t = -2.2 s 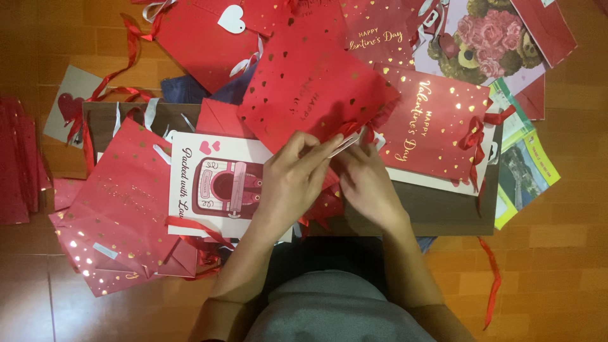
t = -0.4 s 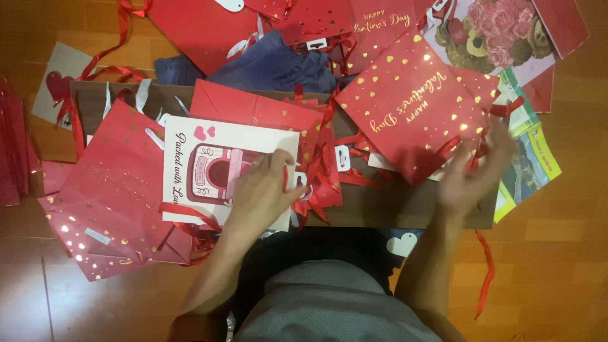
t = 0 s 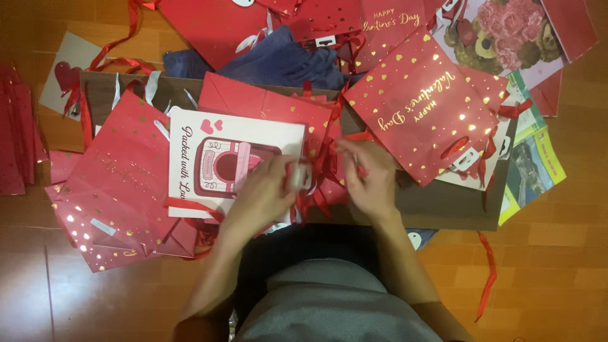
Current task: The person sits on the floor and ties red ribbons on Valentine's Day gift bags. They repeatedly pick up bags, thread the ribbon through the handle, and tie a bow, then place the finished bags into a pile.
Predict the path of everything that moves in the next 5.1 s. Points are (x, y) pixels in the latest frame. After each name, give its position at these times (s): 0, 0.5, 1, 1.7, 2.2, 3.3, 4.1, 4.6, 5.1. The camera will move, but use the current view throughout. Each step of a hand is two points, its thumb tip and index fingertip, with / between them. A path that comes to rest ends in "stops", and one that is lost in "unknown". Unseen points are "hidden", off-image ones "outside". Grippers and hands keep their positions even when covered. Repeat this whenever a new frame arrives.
white 'Packed with Love' gift bag: (236, 167) (261, 123) (294, 115) (286, 106) (308, 119) (300, 112) (298, 110) (309, 105) (427, 119)
left hand: (290, 191)/(291, 158) (304, 158)/(310, 135) (318, 177)/(334, 156) (307, 152)/(318, 127) (320, 165)/(340, 140) (316, 152)/(328, 130) (318, 155)/(330, 130) (356, 183)/(362, 168) (304, 148)/(304, 130)
right hand: (347, 154)/(341, 141) (317, 177)/(330, 126) (323, 157)/(333, 154) (336, 185)/(319, 174) (333, 173)/(327, 155) (363, 167)/(361, 148) (366, 156)/(366, 140) (363, 148)/(370, 121) (506, 155)/(553, 135)

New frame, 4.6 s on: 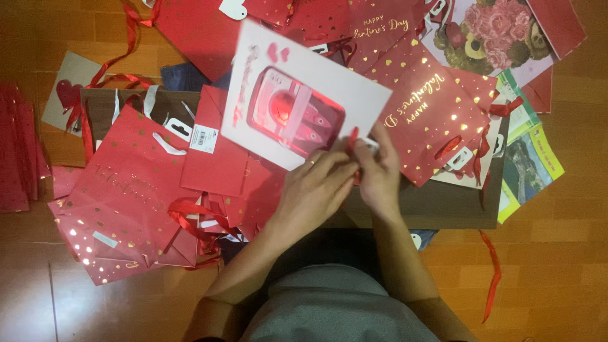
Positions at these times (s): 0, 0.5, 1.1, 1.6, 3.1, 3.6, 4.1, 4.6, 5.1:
white 'Packed with Love' gift bag: (300, 105) (418, 115) (429, 157) stops
red gift bag with gold hearts and barcode: (223, 157) (223, 157) (251, 138) (255, 136) (262, 140) (261, 138) (271, 140) (413, 93) (405, 98)
left hand: (350, 180)/(355, 164) (298, 147)/(297, 130) (312, 173)/(296, 129) (299, 159)/(299, 128) (296, 156)/(300, 125) (294, 154)/(298, 122) (316, 156)/(322, 125) (296, 144)/(300, 127) (317, 157)/(318, 139)
right hand: (358, 146)/(363, 119) (498, 147)/(543, 126) (375, 140)/(373, 124) (307, 183)/(324, 125) (318, 171)/(310, 157) (326, 165)/(335, 125) (322, 173)/(321, 138) (455, 137)/(478, 112) (359, 150)/(358, 134)

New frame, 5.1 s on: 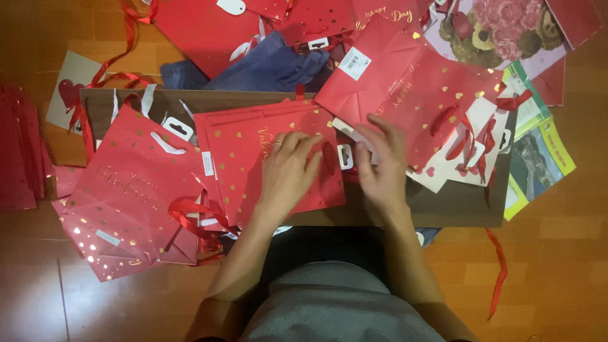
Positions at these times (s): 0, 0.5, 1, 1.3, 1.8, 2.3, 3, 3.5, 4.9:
red gift bag with gold hearts and barcode: (409, 93) (426, 84) stops
red Valentine's gift bag with gold hearts: (271, 161) (271, 161) (274, 163) (273, 164) (273, 166) (272, 163) (275, 167) (276, 169) (279, 180)
left hand: (317, 155)/(318, 137) (334, 161)/(334, 144) (320, 159)/(324, 138) (325, 159)/(322, 135) (333, 169)/(315, 119) (336, 162)/(341, 130) (338, 168)/(333, 153) (338, 170)/(332, 156) (340, 174)/(335, 160)
right hand: (360, 148)/(360, 131) (376, 131)/(393, 104) (337, 155)/(341, 134) (334, 161)/(339, 137) (336, 161)/(340, 132) (346, 156)/(341, 137) (349, 158)/(335, 141) (342, 167)/(330, 177) (343, 198)/(337, 191)

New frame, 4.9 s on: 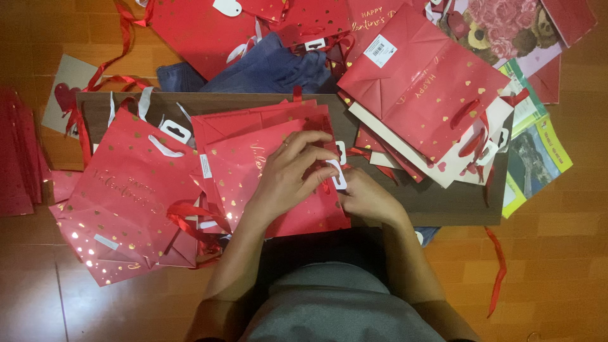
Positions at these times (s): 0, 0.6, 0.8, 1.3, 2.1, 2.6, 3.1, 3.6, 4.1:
red Valentine's gift bag with gold hearts: (275, 181) (275, 179) (276, 177) (276, 177) (283, 172) (355, 130) (396, 117) (390, 113) (390, 113)
left hand: (335, 173)/(330, 159) (335, 171)/(329, 155) (335, 169)/(329, 154) (335, 170)/(329, 156) (328, 160)/(333, 147) (327, 156)/(330, 143) (322, 153)/(324, 137) (334, 169)/(331, 137) (335, 161)/(327, 127)
right hand: (340, 197)/(335, 189) (337, 169)/(334, 148) (339, 165)/(331, 155) (350, 150)/(344, 133) (342, 164)/(339, 134) (413, 137)/(429, 109) (453, 132)/(474, 111) (419, 131)/(425, 114) (394, 134)/(392, 123)

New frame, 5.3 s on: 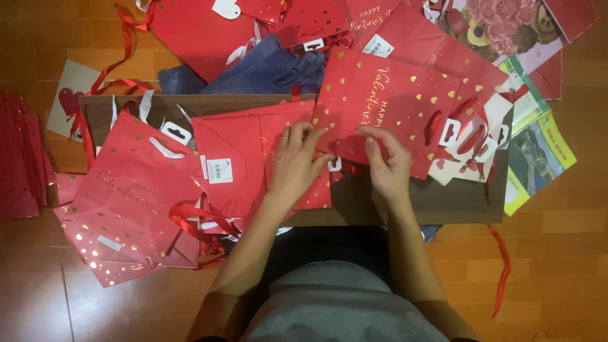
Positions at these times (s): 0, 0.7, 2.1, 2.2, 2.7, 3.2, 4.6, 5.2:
red Valentine's gift bag with gold hearts: (387, 112) (387, 112) (409, 104) (410, 98) (345, 124) (298, 131) (286, 131) (308, 126)
left hand: (331, 158)/(322, 128) (329, 155)/(321, 129) (338, 178)/(314, 119) (337, 174)/(312, 118) (340, 164)/(332, 138) (368, 157)/(345, 105) (329, 157)/(326, 119) (362, 155)/(364, 133)
right hand: (368, 136)/(361, 131) (358, 136)/(352, 129) (351, 146)/(359, 118) (360, 137)/(365, 114) (326, 172)/(325, 162) (391, 140)/(389, 129) (341, 152)/(338, 135) (381, 152)/(373, 137)

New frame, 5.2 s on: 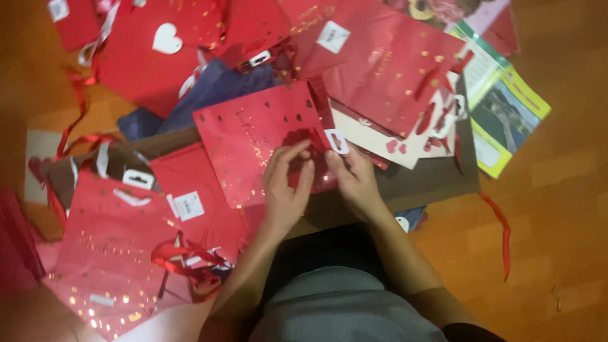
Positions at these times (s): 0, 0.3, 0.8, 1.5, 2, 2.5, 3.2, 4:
red Valentine's gift bag with gold hearts: (266, 143) (339, 99) (371, 114) (385, 106) stops
red gift bag with gold hearts and barcode: (199, 199) (199, 199) (199, 199) (199, 199) (199, 199) (199, 199) (152, 180) (162, 177)
left hand: (311, 162)/(306, 142) (378, 149)/(386, 133) (435, 129)/(443, 86) (351, 143)/(355, 107) (287, 158)/(270, 127) (288, 206)/(250, 159) (241, 170)/(239, 161) (220, 165)/(221, 157)
right hand: (332, 155)/(322, 142) (410, 141)/(404, 134) (458, 137)/(493, 115) (360, 142)/(360, 124) (287, 154)/(278, 136) (279, 150)/(269, 134) (284, 158)/(275, 144) (290, 167)/(291, 163)

